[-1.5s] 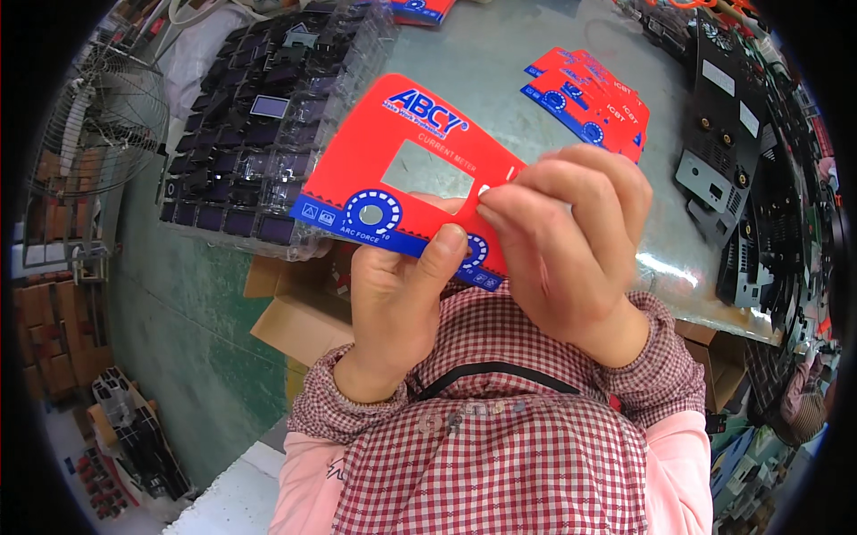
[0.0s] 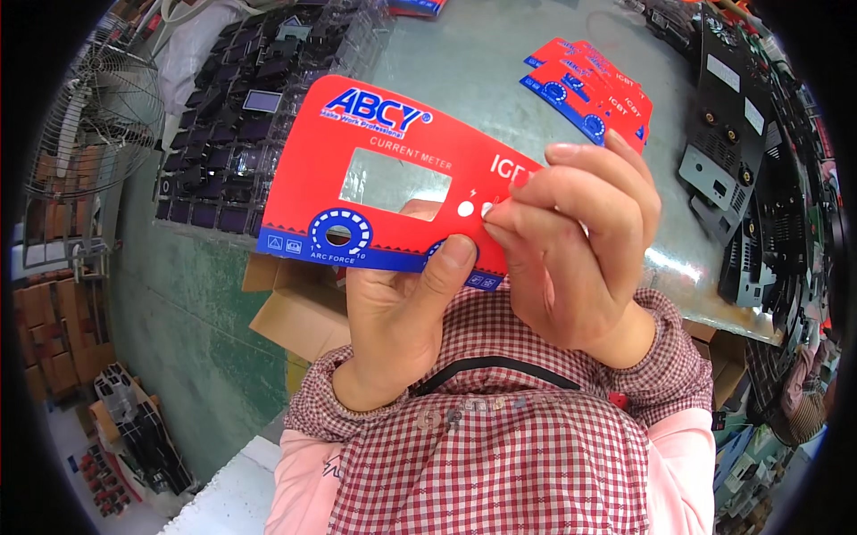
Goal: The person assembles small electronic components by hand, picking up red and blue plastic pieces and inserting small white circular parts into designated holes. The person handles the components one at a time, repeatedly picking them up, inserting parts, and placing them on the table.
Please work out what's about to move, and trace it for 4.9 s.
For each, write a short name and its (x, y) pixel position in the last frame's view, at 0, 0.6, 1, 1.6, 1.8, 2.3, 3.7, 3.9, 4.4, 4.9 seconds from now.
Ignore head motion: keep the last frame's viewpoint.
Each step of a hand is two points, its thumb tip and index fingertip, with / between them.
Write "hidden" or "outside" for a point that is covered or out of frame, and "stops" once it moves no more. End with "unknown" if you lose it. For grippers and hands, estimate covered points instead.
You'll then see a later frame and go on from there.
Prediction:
red and blue ABCY faceplate label: (408, 187) (406, 188) (411, 190) (413, 186) (408, 176) (417, 208) (480, 160) (498, 156) (546, 156) (580, 103)
left hand: (455, 249)/(465, 189) (452, 252)/(462, 194) (458, 242)/(451, 184) (453, 252)/(453, 199) (429, 249)/(442, 196) (445, 263)/(454, 212) (497, 198)/(517, 171) (533, 185)/(539, 157) (575, 177)/(578, 175) (533, 295)/(568, 251)
right hand: (505, 223)/(507, 210) (491, 230)/(503, 198) (508, 212)/(524, 188) (485, 222)/(497, 205) (487, 223)/(500, 207) (484, 217)/(498, 197) (604, 269)/(592, 276) (620, 259)/(602, 270) (628, 235)/(611, 227) (662, 175)/(649, 170)

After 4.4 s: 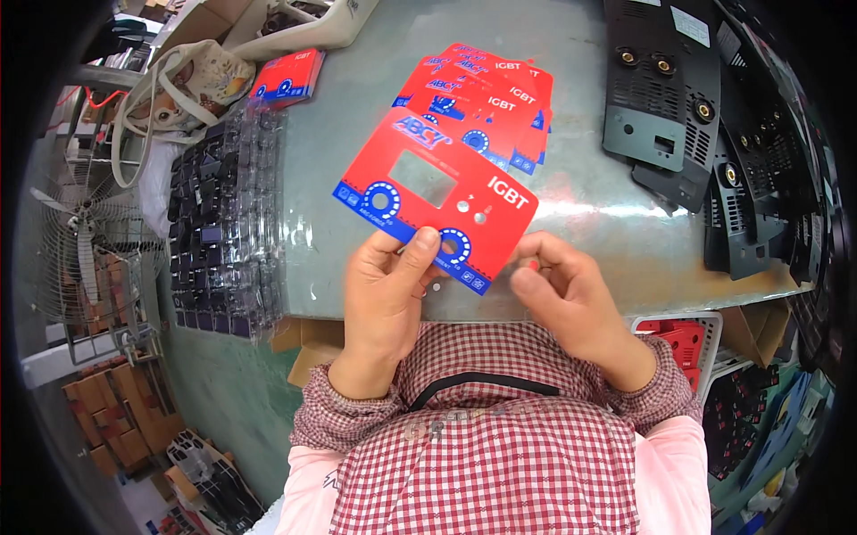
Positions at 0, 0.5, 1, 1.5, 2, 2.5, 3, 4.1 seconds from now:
red and blue ABCY faceplate label: (437, 197) (463, 119) (463, 119) (463, 119) (463, 119) (463, 119) (463, 119) hidden
left hand: (427, 232)/(438, 223) (459, 333)/(478, 286) (498, 354)/(519, 297) (422, 257)/(413, 210) (430, 292)/(410, 239) (438, 274)/(401, 226) (429, 263)/(374, 220) (695, 401)/(687, 391)
right hand: (514, 265)/(501, 257) (574, 162)/(564, 159) (659, 348)/(658, 327) (648, 354)/(643, 337) (619, 299)/(618, 287) (602, 290)/(604, 281) (673, 347)/(668, 348) outside

